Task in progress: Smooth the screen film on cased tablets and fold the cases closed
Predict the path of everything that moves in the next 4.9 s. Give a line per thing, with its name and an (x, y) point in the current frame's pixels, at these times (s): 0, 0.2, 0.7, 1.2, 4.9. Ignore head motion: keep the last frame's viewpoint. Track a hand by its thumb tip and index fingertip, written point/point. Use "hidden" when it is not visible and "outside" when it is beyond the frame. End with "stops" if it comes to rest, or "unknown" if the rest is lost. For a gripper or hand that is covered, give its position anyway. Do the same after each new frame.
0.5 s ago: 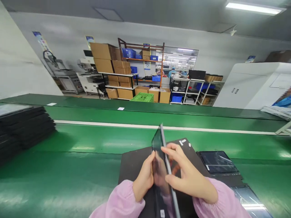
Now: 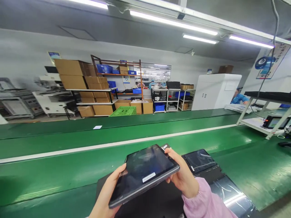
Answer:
film-covered black tablet: (144, 172) (147, 170) (154, 169) (152, 177) (174, 162)
black foam tablet case: (145, 199) (145, 199) (145, 199) (145, 199) (145, 173)
left hand: (128, 168)/(126, 167) (127, 166)/(124, 168) (130, 163)/(134, 158) (131, 165)/(132, 156) unknown
right hand: (167, 152)/(164, 152) (167, 153)/(164, 154) (167, 158)/(165, 156) (169, 162)/(166, 159) (182, 162)/(180, 161)

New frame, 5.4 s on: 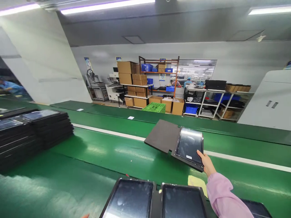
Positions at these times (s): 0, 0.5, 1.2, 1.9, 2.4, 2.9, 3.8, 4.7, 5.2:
film-covered black tablet: (190, 147) (182, 161) stops
black foam tablet case: (174, 142) (169, 159) stops
right hand: (196, 150)/(196, 153) (184, 156)/(184, 155) outside outside (141, 189)/(143, 193) (198, 197)/(192, 191) (199, 195)/(197, 190) outside/(205, 215) outside

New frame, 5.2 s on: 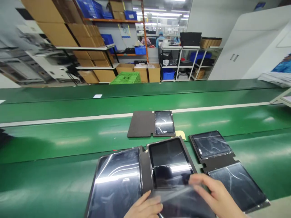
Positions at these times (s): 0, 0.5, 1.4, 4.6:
film-covered black tablet: (117, 185) (117, 185) (120, 193) outside
film-covered black tablet: (175, 176) (175, 176) (118, 189) outside
left hand: outside (153, 196)/(159, 192) (87, 205)/(93, 188) outside
right hand: (196, 185)/(189, 179) (185, 164)/(183, 162) (133, 175)/(136, 172) unknown

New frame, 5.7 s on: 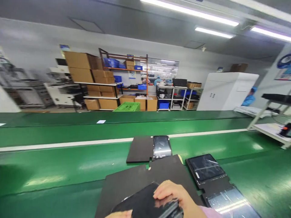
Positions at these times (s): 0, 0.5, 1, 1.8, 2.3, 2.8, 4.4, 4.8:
film-covered black tablet: (150, 211) (147, 176) (141, 179) (143, 178) (145, 184) (145, 186) (150, 203) (152, 186)
film-covered black tablet: (145, 203) (141, 178) (136, 180) (139, 179) (140, 185) (140, 187) (146, 203) (146, 186)
right hand: (165, 216)/(157, 199) (155, 204)/(150, 175) (138, 168)/(138, 165) (141, 160)/(140, 156) (143, 166)/(140, 156) (142, 170)/(140, 155) (156, 200)/(152, 184) (147, 155)/(143, 149)

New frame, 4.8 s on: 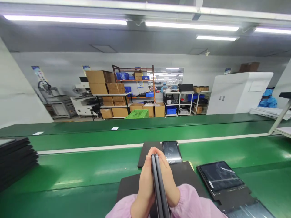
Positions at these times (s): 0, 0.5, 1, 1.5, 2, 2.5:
film-covered black tablet: (161, 185) (159, 183) (159, 181) (159, 177) (160, 173) (160, 182)
film-covered black tablet: (156, 185) (154, 183) (154, 181) (155, 178) (155, 173) (155, 182)
left hand: (148, 156)/(155, 150) (147, 151)/(153, 148) (147, 152)/(152, 148) (148, 164)/(147, 154) (148, 167)/(150, 154) (150, 174)/(149, 161)
right hand: (156, 156)/(152, 151) (152, 151)/(149, 148) (152, 152)/(149, 148) (161, 160)/(160, 150) (162, 166)/(157, 153) (163, 173)/(157, 159)

